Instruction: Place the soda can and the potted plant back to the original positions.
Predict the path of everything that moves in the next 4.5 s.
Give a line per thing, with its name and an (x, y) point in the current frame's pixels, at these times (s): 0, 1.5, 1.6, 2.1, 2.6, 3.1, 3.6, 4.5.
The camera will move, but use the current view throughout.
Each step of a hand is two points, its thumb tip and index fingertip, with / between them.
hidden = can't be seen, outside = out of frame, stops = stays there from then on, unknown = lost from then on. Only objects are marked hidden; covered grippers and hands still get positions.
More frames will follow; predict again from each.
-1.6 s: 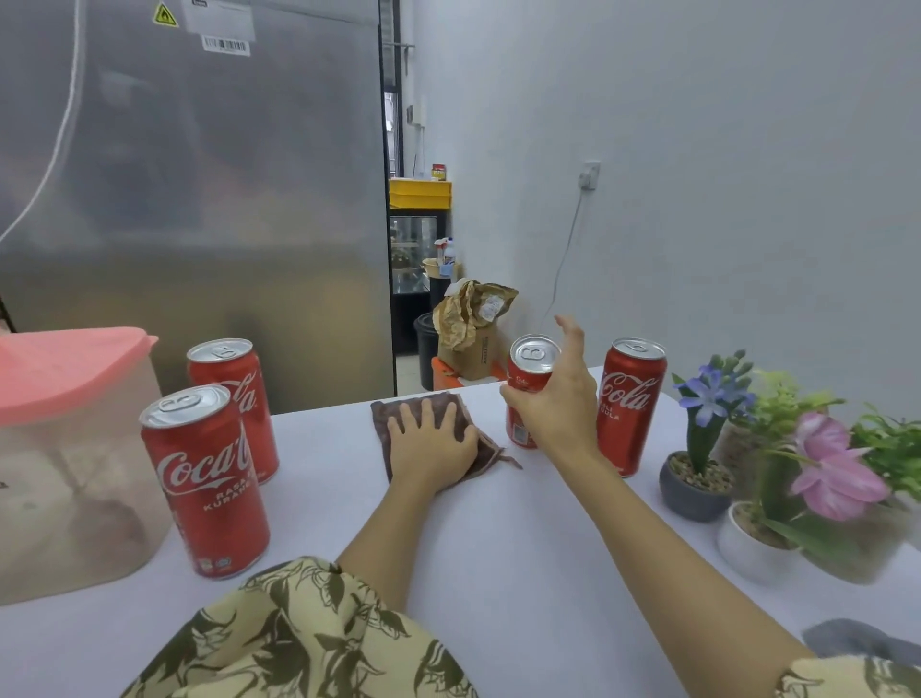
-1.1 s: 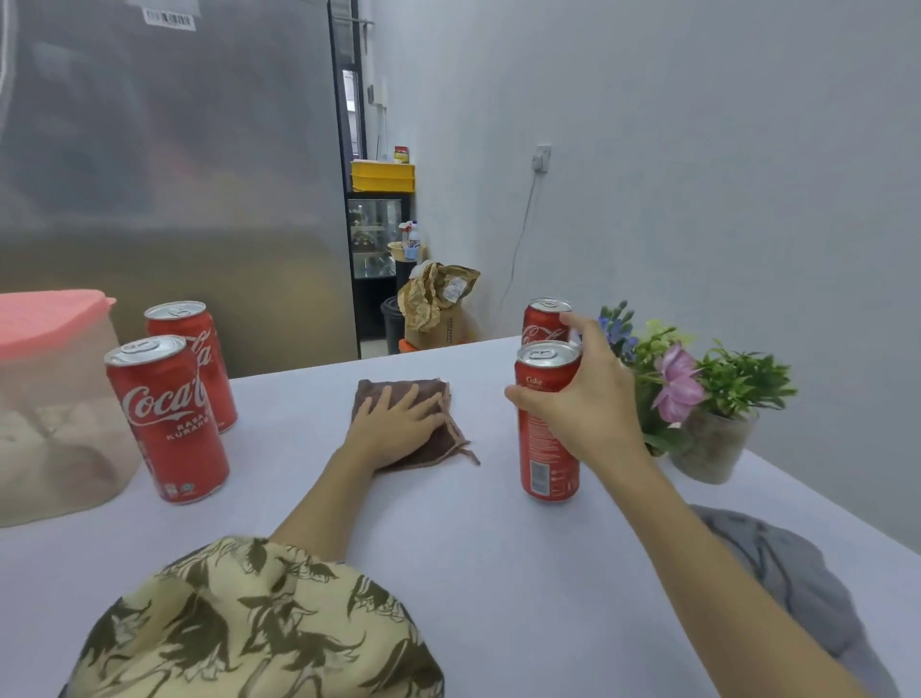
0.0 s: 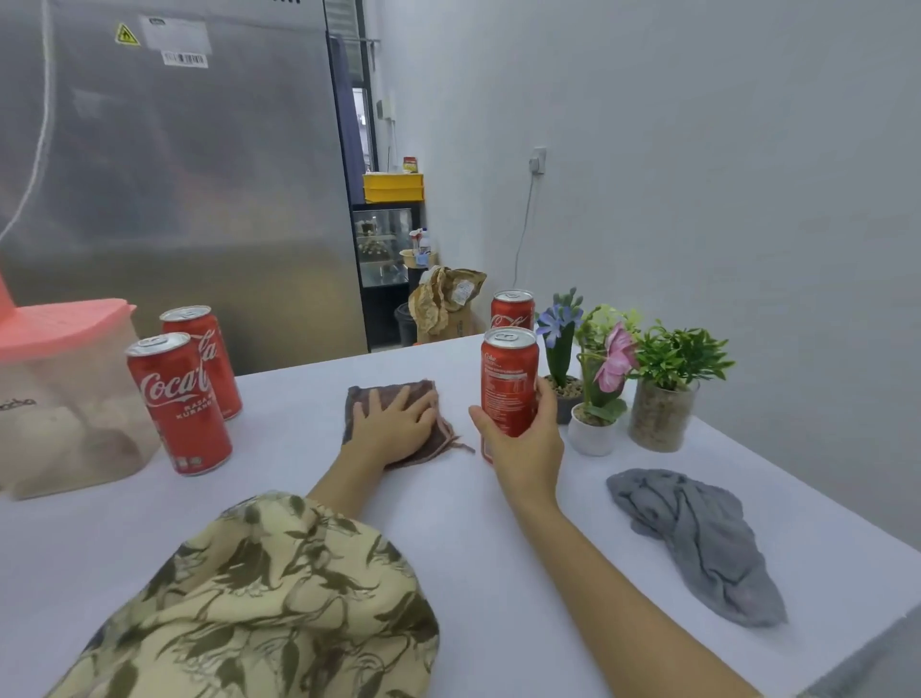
red Coca-Cola can: (509, 393) (449, 374) (451, 375) (421, 389) (399, 384) (272, 358) (277, 351) (276, 327)
red Coca-Cola can: (512, 317) (512, 317) (512, 317) (512, 317) (512, 317) (512, 317) (512, 317) (512, 347)
brown cloth: (396, 423) (339, 413) (346, 429) (358, 530) (385, 521) (357, 546) (362, 545) hidden
left hand: (429, 407)/(430, 388) (372, 394)/(369, 379) (379, 411)/(376, 391) (405, 502)/(387, 461) (436, 369)/(391, 309) (309, 364)/(262, 332) (316, 364)/(247, 324) (534, 357)/(499, 319)
right hand: (472, 407)/(527, 370) (427, 407)/(463, 370) (430, 409)/(465, 376) (402, 426)/(427, 391) (404, 431)/(427, 418) (318, 503)/(340, 453) (317, 504)/(338, 455) (474, 440)/(494, 436)

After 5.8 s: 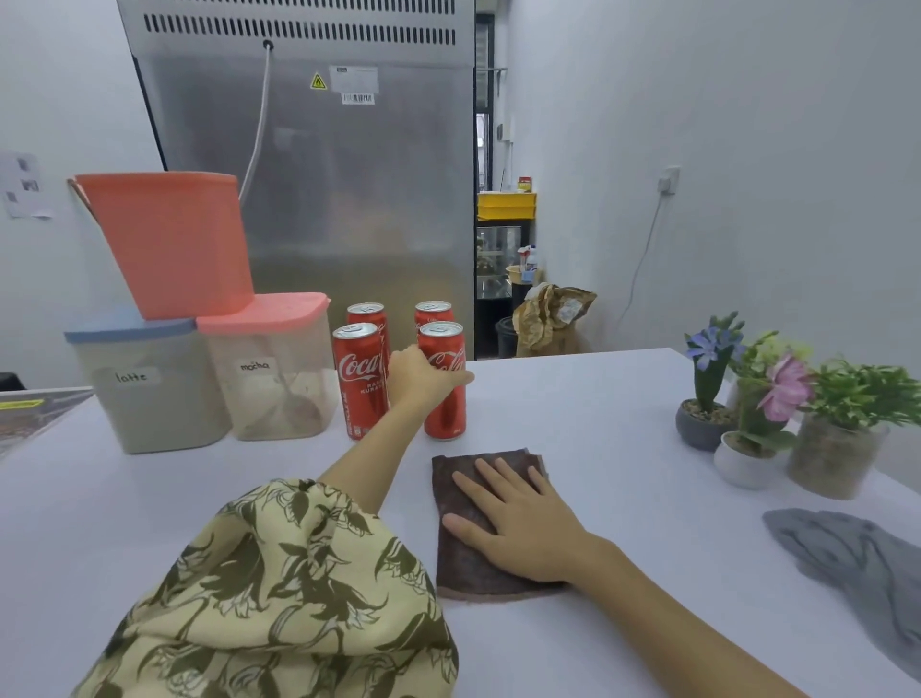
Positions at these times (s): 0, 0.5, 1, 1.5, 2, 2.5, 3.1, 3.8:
brown cloth: (497, 524) (516, 524) (548, 400) (582, 406) (604, 474) (594, 507) (518, 406) (607, 398)
left hand: (475, 369)/(428, 352) (567, 506)/(523, 465) (582, 384)/(564, 370) (617, 395)/(613, 381) (661, 472)/(653, 438) (507, 460)/(480, 437) (509, 445)/(494, 406) (525, 450)/(514, 412)
right hand: (453, 521)/(450, 467) (587, 462)/(566, 441) (628, 451)/(620, 431) (685, 458)/(661, 418) (671, 444)/(647, 403) (540, 488)/(551, 451) (479, 385)/(478, 373) (566, 377)/(586, 366)

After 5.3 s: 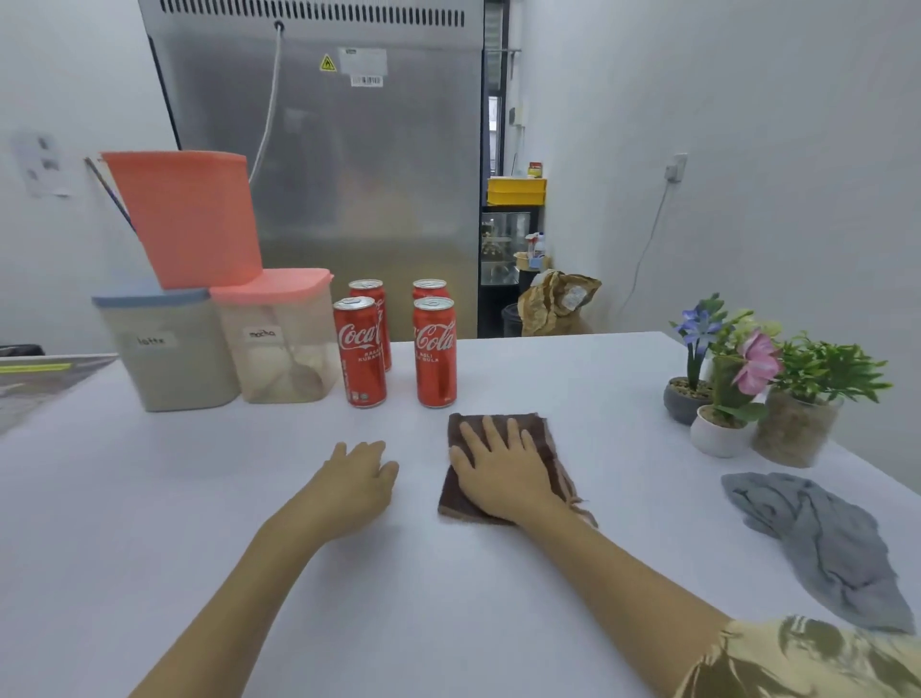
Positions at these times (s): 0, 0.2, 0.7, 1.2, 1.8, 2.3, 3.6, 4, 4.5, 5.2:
brown cloth: (504, 468) (495, 510) (413, 522) (399, 593) (594, 581) (671, 544) (674, 555) (676, 574) stops
blue flower in dark grey pot: (695, 361) (695, 361) (695, 361) (695, 361) (695, 361) (695, 361) (695, 361) (695, 361) (690, 360) (539, 308)
pink flower in white pot: (735, 396) (735, 396) (735, 396) (735, 396) (735, 396) (735, 396) (735, 396) (735, 396) (732, 386) (591, 323)
left hand: (392, 458)/(384, 443) (355, 462)/(352, 438) (223, 475)/(238, 452) (252, 452)/(271, 441) (358, 494)/(372, 468) (583, 468)/(590, 456) (615, 435)/(606, 406) (665, 413)/(651, 383) (689, 411)/(672, 350) (554, 349)/(531, 326)
right hand: (455, 448)/(465, 417) (432, 495)/(435, 453) (305, 532)/(302, 487) (234, 636)/(241, 565) (487, 588)/(485, 529) (592, 538)/(584, 493) (633, 524)/(628, 481) (754, 439)/(754, 423) (687, 422)/(725, 405) (565, 352)/(576, 349)

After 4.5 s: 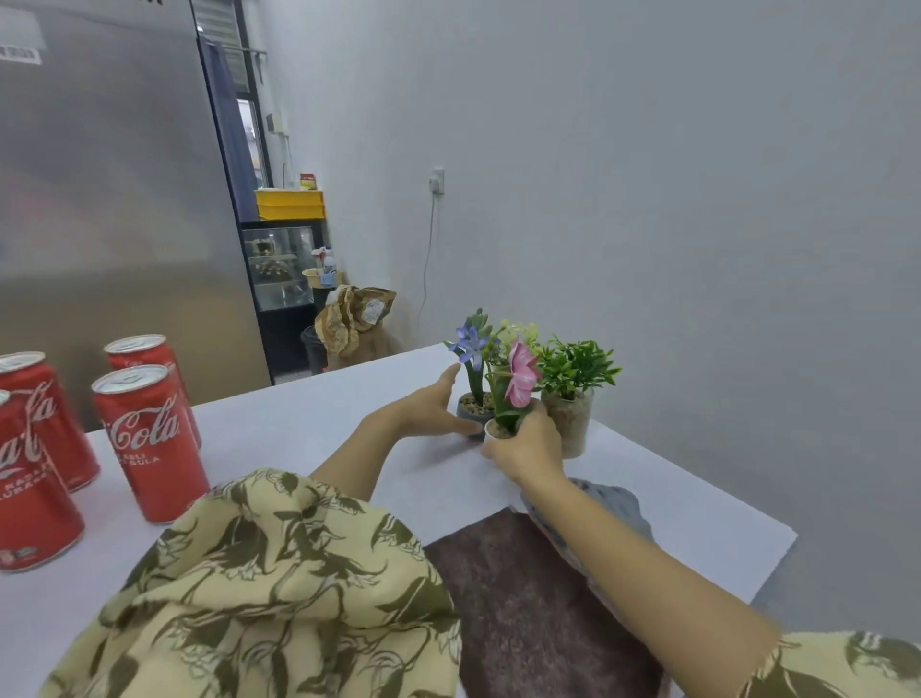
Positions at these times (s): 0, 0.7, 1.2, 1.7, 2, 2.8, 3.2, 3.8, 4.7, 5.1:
brown cloth: (535, 612) (535, 612) (535, 612) (535, 612) (535, 612) (523, 603) (469, 585) (484, 479) (486, 551) (486, 551)
grey rag: (607, 521) (607, 521) (607, 521) (607, 521) (607, 521) (589, 536) (616, 505) (647, 517) stops
blue flower in dark grey pot: (473, 377) (306, 351) (255, 370) (258, 362) stops
pink flower in white pot: (512, 396) (369, 362) (302, 399) (294, 402) (288, 407) stops
left hand: (483, 429)/(458, 367) (336, 394)/(306, 370) (294, 401)/(258, 389) (251, 438)/(236, 416) (264, 442)/(256, 428) (537, 569)/(515, 512) (531, 567)/(490, 507) (521, 465)/(515, 431) (510, 424)/(473, 379) (516, 402)/(501, 386)
right hand: (483, 441)/(511, 413) (345, 399)/(358, 393) (284, 440)/(312, 420) (266, 449)/(286, 439) (266, 468)/(291, 443) (547, 500)/(531, 502) (582, 481)/(571, 468) (541, 424)/(578, 392) (531, 418)/(568, 410) (527, 416)/(563, 407)

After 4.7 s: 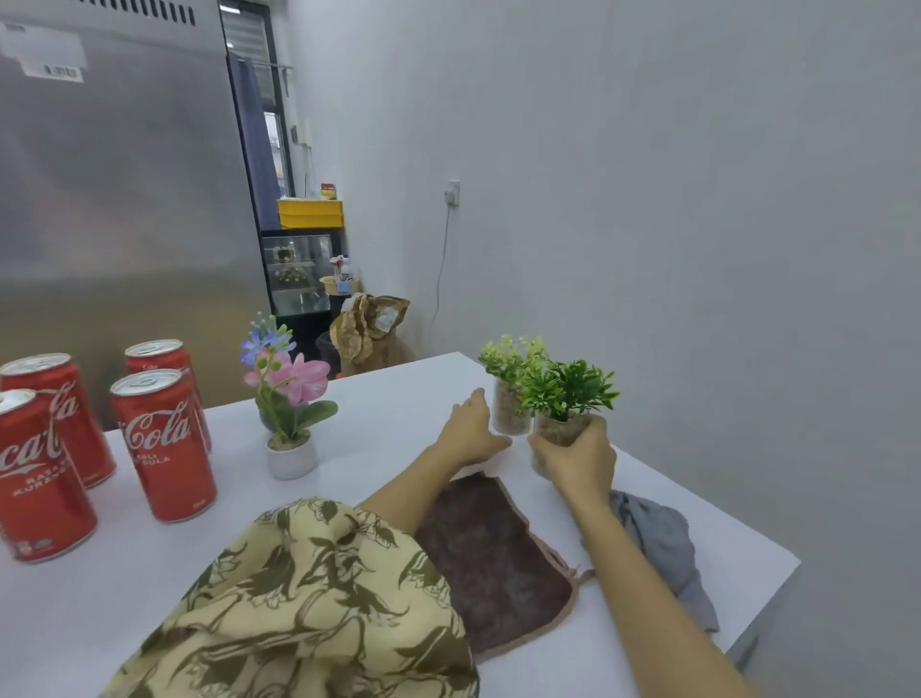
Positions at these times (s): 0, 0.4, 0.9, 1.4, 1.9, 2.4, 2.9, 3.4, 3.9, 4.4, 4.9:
brown cloth: (489, 564) (489, 564) (489, 564) (489, 564) (489, 564) (487, 557) (499, 474) (539, 482) (490, 490) (416, 642) (423, 688)
grey rag: (662, 550) (662, 550) (662, 550) (662, 550) (662, 550) (662, 550) (652, 516) (734, 502) (702, 510) (619, 571) (556, 677)
light green potted plant: (511, 384) (505, 377) (375, 362) (368, 366) (361, 366) stops
dark green potted plant: (561, 413) (557, 413) (432, 371) (396, 382) stops
left hand: (511, 436)/(477, 390) (519, 415)/(504, 398) (403, 388)/(371, 375) (372, 403)/(354, 382) (363, 430)/(337, 400) (503, 521)/(452, 480) (538, 459)/(523, 430) (606, 484)/(576, 446) (566, 487)/(530, 450) (466, 681)/(428, 588) outside/(439, 622)
right hand: (532, 431)/(570, 425) (528, 429)/(565, 421) (409, 390)/(440, 376) (375, 402)/(407, 386) (379, 411)/(413, 382) (508, 478)/(505, 442) (629, 479)/(618, 463) (720, 448)/(727, 464) (695, 450)/(691, 461) (607, 498)/(607, 510) (534, 581)/(528, 577)

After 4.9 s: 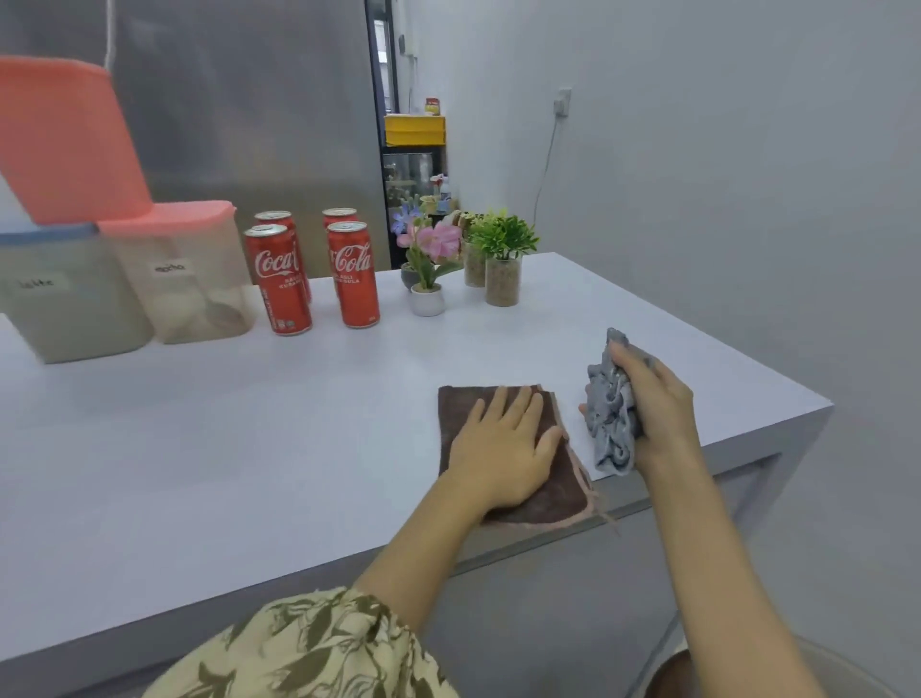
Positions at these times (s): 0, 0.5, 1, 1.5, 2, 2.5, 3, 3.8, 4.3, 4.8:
brown cloth: (514, 453) (455, 446) (547, 381) (565, 302) (609, 321) (696, 379) (607, 398) (564, 417) (584, 386) (599, 396)
grey rag: (613, 406) (604, 402) (633, 362) (714, 336) (755, 360) (787, 376) (757, 415) (709, 459) (823, 546) outside
left hand: (553, 423)/(536, 385) (498, 432)/(484, 392) (590, 359)/(570, 332) (596, 282)/(584, 271) (650, 306)/(632, 290) (766, 378)/(748, 344) (678, 390)/(647, 355) (629, 402)/(593, 367) (697, 369)/(648, 344) outside
right hand: (607, 346)/(603, 347) (593, 348)/(591, 350) (623, 300)/(621, 301) (695, 265)/(694, 259) (748, 284)/(747, 278) (797, 299)/(794, 295) (773, 341)/(767, 341) (714, 389)/(712, 380) (847, 463)/(841, 450) outside

